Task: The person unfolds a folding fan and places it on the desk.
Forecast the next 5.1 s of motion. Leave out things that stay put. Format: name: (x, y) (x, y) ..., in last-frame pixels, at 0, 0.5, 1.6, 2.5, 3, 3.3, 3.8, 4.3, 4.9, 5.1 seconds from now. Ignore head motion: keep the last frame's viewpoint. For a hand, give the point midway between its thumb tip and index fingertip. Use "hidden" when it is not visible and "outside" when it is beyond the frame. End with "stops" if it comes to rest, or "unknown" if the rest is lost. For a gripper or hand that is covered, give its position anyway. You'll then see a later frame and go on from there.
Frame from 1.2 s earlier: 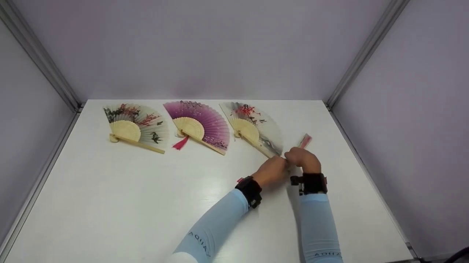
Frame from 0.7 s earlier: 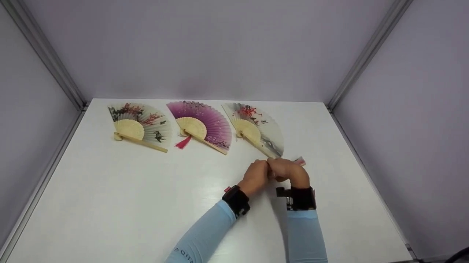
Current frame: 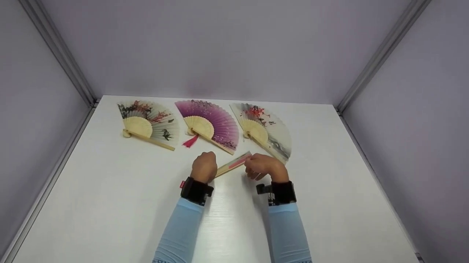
pink and white folding fan: (230, 166) (238, 158) (238, 126) (236, 125) (236, 122) (236, 119) (236, 113) (235, 107) stops
left hand: (212, 169) (229, 170) (239, 137) (236, 136) (232, 135) (230, 134) (224, 130) (218, 126) (219, 124) (223, 126)
right hand: (247, 166) (244, 160) (242, 132) (239, 136) (242, 135) (247, 133) (252, 130) (257, 127) stops

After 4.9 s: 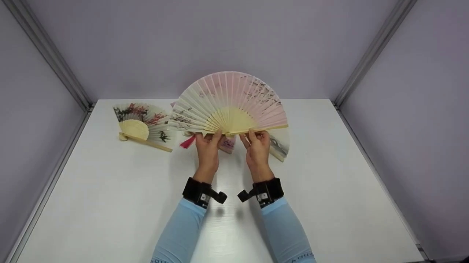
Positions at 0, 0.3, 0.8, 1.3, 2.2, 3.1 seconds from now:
pink and white folding fan: (229, 104) (228, 104) (226, 104) (253, 95) (297, 119) (308, 125)
left hand: (215, 124) (218, 126) (215, 127) (238, 111) (282, 122) (288, 128)

